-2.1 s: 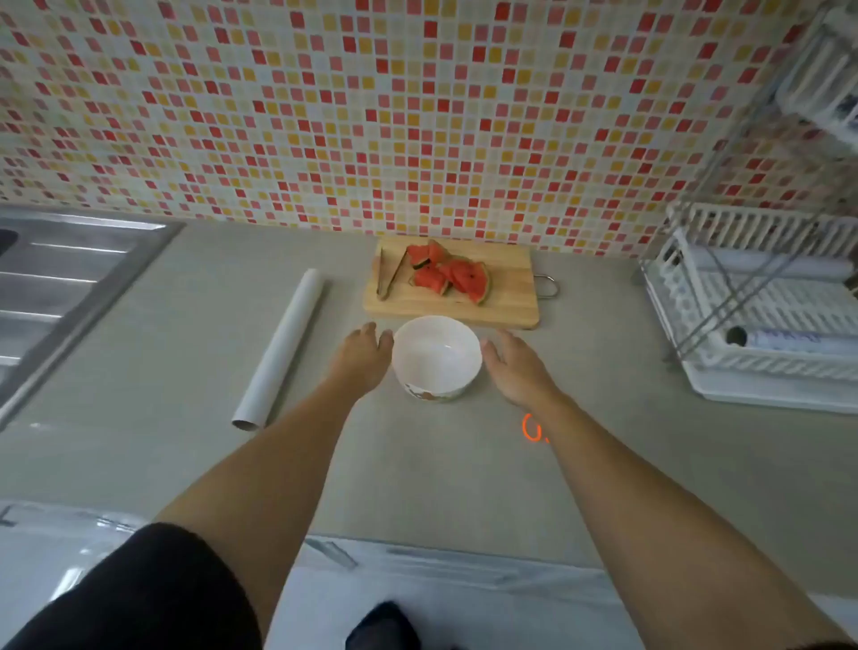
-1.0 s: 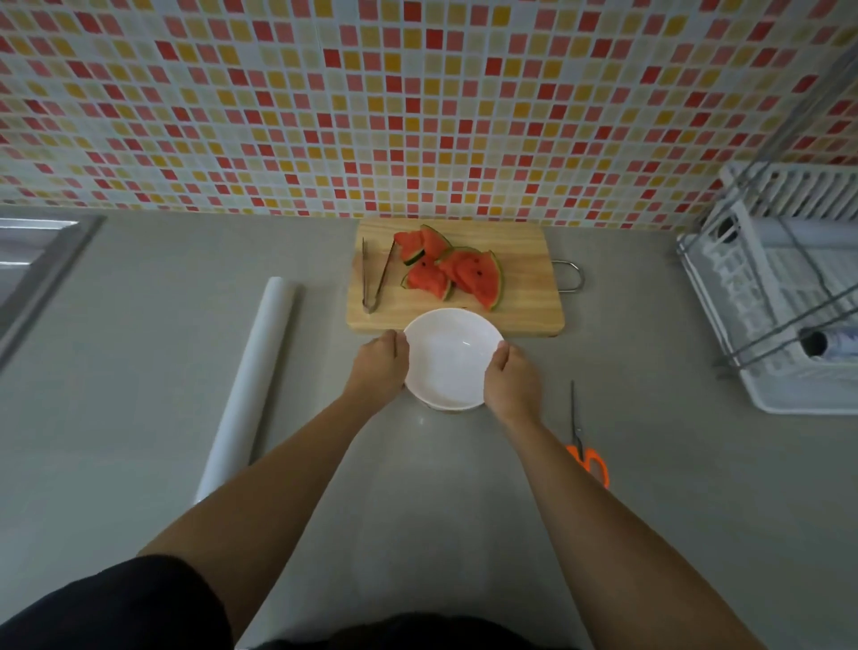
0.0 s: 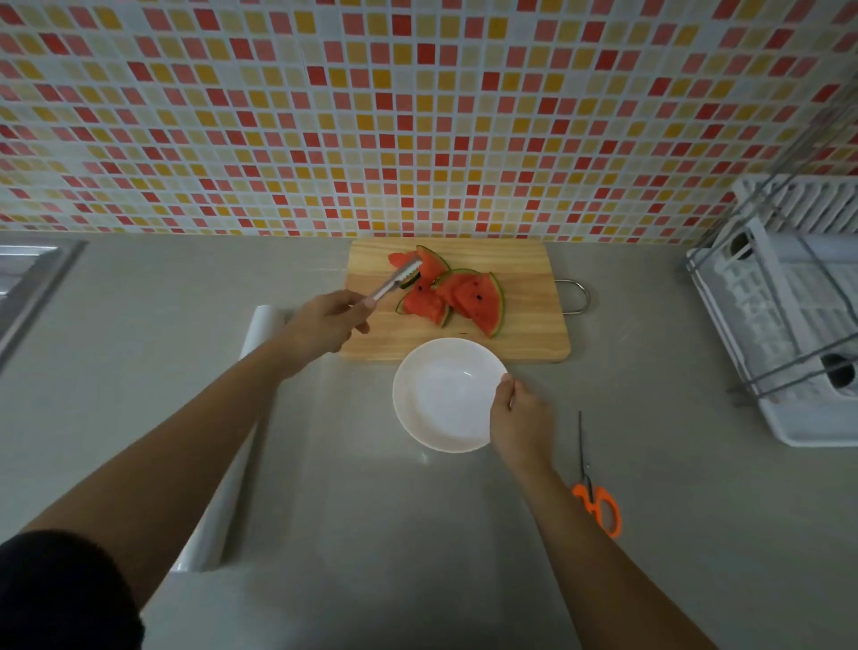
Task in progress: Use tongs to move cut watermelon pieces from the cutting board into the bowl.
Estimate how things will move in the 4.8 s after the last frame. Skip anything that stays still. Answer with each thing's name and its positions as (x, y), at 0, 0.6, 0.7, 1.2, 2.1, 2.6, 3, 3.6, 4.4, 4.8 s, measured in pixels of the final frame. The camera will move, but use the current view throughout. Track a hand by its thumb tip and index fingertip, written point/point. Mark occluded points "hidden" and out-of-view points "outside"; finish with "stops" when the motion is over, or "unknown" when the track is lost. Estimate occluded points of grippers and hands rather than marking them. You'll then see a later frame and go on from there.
metal tongs: (387, 287) (419, 296) (424, 291) (408, 279) (399, 361) (403, 322) (392, 340) (381, 362) (411, 278) (421, 383)
triangular watermelon slice: (456, 285) (456, 285) (456, 285) (448, 284) (447, 410) (447, 410) (447, 410) hidden hidden hidden
seeded watermelon slice: (425, 304) (425, 304) (425, 304) (425, 304) (425, 304) (425, 304) (429, 311) (447, 414) stops
watermelon wedge: (432, 263) (432, 263) (432, 263) (432, 263) (432, 263) (432, 263) (432, 263) (432, 263) (439, 271) (453, 382)
left hand: (373, 295)/(373, 309) (411, 299)/(406, 308) (416, 297)/(410, 304) (395, 277)/(392, 282) (395, 351)/(365, 350) (389, 332)/(384, 342) (363, 361)/(369, 360) (372, 344)/(353, 357) (387, 296)/(392, 295) (408, 380)/(403, 392)

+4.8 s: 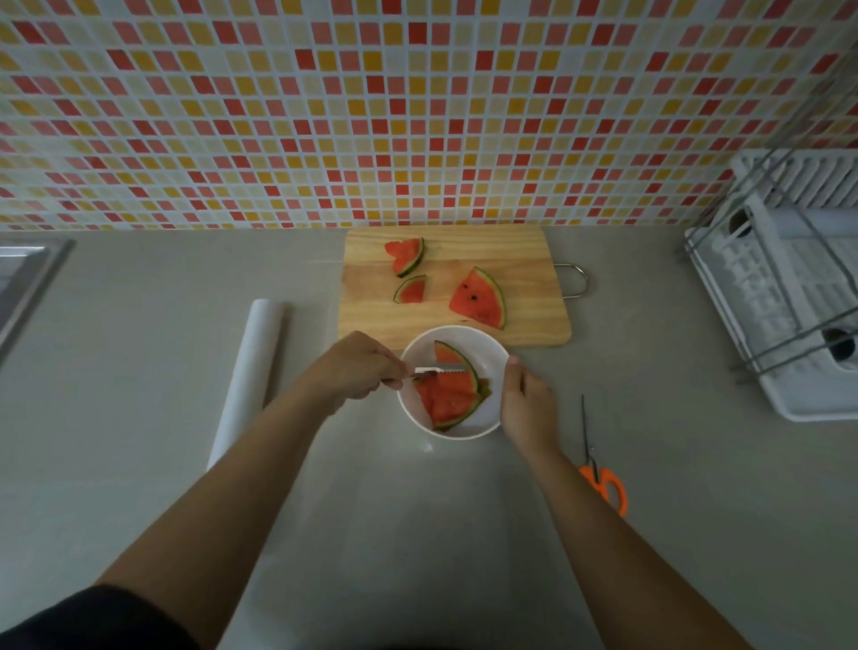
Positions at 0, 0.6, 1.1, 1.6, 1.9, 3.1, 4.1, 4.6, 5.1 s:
metal tongs: (424, 371) (362, 281) (384, 271) (384, 390) (394, 413) (397, 336) (399, 315) (433, 296) (454, 295)
notched watermelon piece: (405, 255) (405, 255) (408, 246) (447, 357) (428, 370) stops
small watermelon piece: (410, 290) (410, 290) (410, 290) (410, 290) (410, 290) (430, 316) (429, 418) stops
left hand: (410, 369)/(406, 381) (366, 292)/(350, 290) (378, 278)/(375, 282) (377, 408)/(376, 387) (396, 423)/(387, 402) (382, 347)/(386, 336) (385, 321)/(383, 318) (423, 292)/(422, 302) (441, 298)/(440, 304)

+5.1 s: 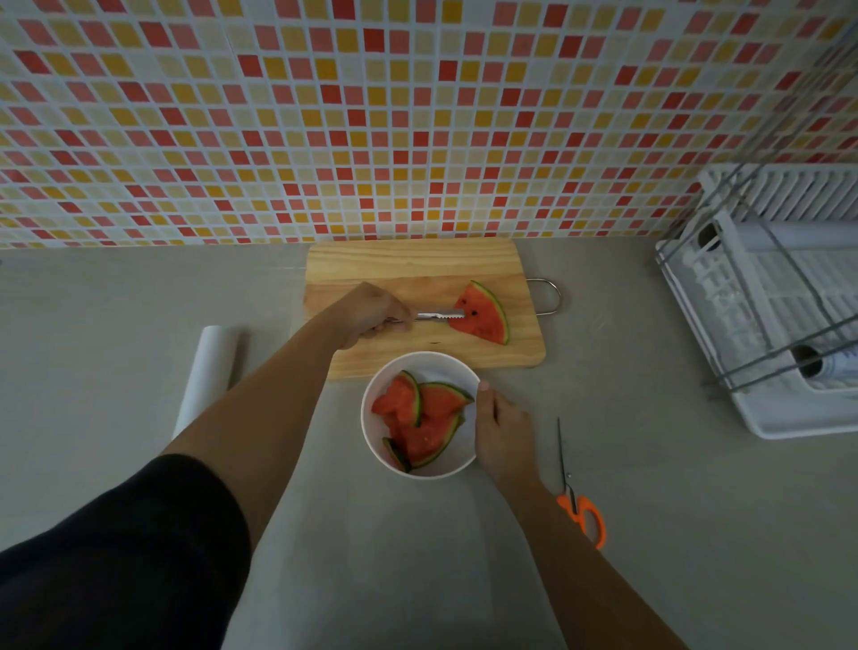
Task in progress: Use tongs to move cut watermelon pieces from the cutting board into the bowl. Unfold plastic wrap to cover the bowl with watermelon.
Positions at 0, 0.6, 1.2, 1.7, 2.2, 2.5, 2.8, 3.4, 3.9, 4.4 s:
metal tongs: (424, 316) (437, 319) (417, 319) (426, 320) (402, 313) (368, 373) (395, 399) (337, 319) (343, 289) (345, 303)
large seeded watermelon slice: (480, 314) (496, 315) (477, 314) (478, 313) (460, 298) (438, 363) (447, 400) (452, 415) stops
left hand: (410, 320)/(408, 327) (428, 321)/(426, 326) (403, 317)/(401, 325) (414, 321)/(414, 327) (384, 319)/(385, 327) (338, 379)/(339, 388) (359, 393)/(367, 397) (326, 327)/(322, 339) (345, 301)/(325, 302) (364, 366)/(381, 394)
right hand: (485, 387)/(477, 421) (483, 385)/(476, 423) (484, 386)/(478, 424) (484, 386)/(478, 423) (486, 383)/(475, 421) (491, 382)/(467, 414) (487, 378)/(468, 412) (484, 376)/(460, 406) (481, 380)/(469, 412) (483, 380)/(477, 422)

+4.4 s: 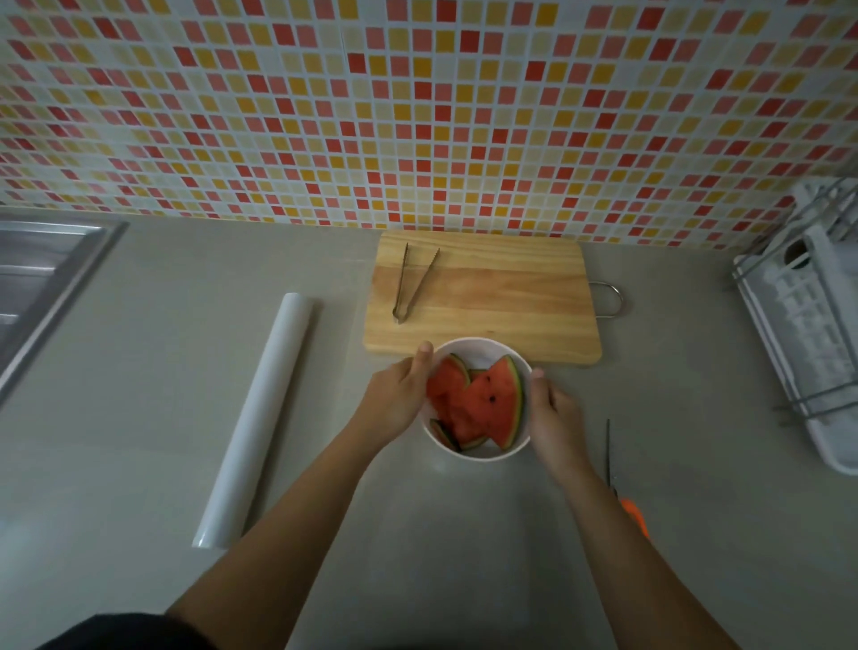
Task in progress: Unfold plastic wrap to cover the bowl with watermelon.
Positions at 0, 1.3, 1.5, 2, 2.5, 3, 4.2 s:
white bowl: (476, 399) (471, 480) stops
roll of plastic wrap: (256, 415) (230, 456) (254, 443) hidden hidden hidden hidden
left hand: (425, 341)/(435, 372) (289, 391)/(267, 384) (337, 336)/(342, 333) (365, 262)/(404, 261) (400, 310)/(435, 285) (415, 322)/(448, 302) (425, 361)/(469, 328)
right hand: (536, 372)/(526, 411) (557, 412)/(544, 405) (516, 372)/(506, 355) (413, 460)/(434, 388) (457, 386)/(453, 369) (493, 367)/(494, 356) (492, 305)/(481, 306)

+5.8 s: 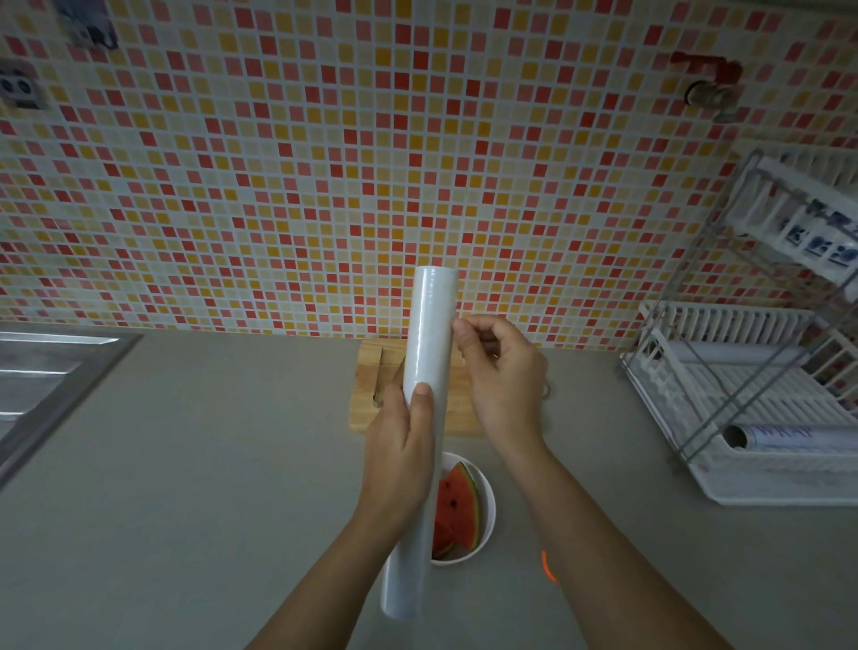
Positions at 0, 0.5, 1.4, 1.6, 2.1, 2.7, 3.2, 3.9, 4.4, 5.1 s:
roll of plastic wrap: (421, 436) (436, 439) (433, 379) (434, 361) (437, 336) (435, 332) (434, 316) (429, 305) (428, 293) (420, 265)
left hand: (422, 381)/(438, 390) (445, 391)/(451, 397) (431, 357)/(434, 348) (426, 339)/(429, 333) (431, 320)/(432, 316) (430, 316)/(428, 314) (427, 300)/(433, 297) (420, 291)/(432, 294) (421, 279)/(433, 282) (413, 252)/(426, 255)
right hand: (460, 319)/(457, 320) (484, 316)/(486, 311) (525, 339)/(507, 340) (450, 386)/(453, 379) (465, 353)/(462, 356) (466, 339)/(462, 347) (473, 342)/(469, 352) (462, 355)/(460, 362) (450, 376)/(452, 378) (463, 385)/(459, 391)

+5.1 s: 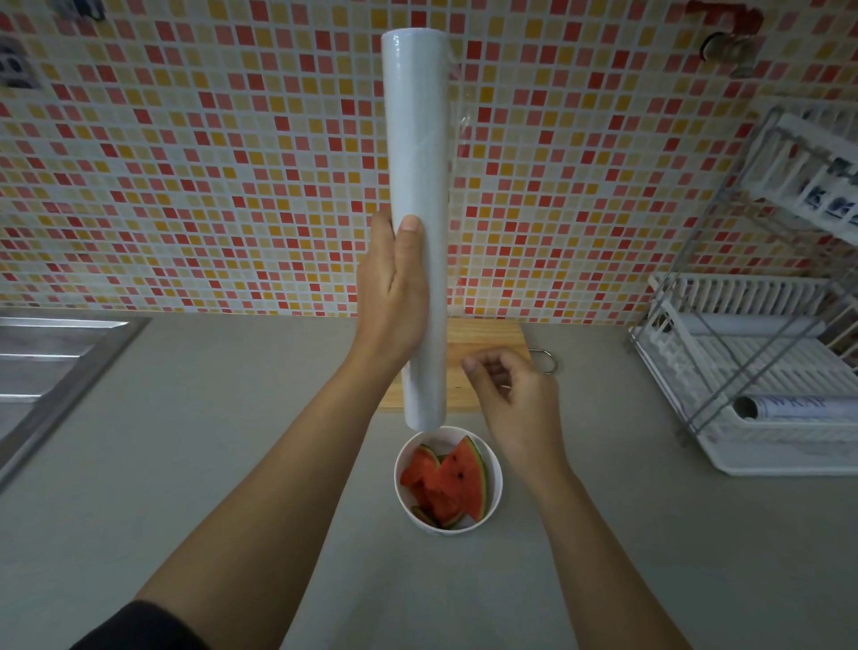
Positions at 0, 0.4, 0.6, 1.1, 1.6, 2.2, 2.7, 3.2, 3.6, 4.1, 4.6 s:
roll of plastic wrap: (421, 235) (428, 237) (432, 224) (450, 250) (471, 325) (481, 340) (484, 358) (483, 358) (477, 346) (485, 353) (466, 368)
left hand: (413, 220)/(427, 223) (417, 214)/(435, 223) (422, 204)/(439, 219) (442, 220)/(456, 233) (459, 276)/(475, 302) (468, 294)/(487, 311) (471, 311)/(484, 338) (468, 309)/(484, 336) (462, 303)/(483, 319) (519, 318)/(482, 314) (469, 314)/(474, 328)
right hand: (467, 357)/(463, 364) (463, 375)/(465, 385) (448, 388)/(454, 384) (490, 390)/(492, 378) (503, 294)/(498, 326) (519, 244)/(503, 274) (524, 192)/(520, 196) (529, 188)/(521, 195) (543, 277)/(517, 291) (534, 321)/(523, 345) (539, 333)/(531, 354)

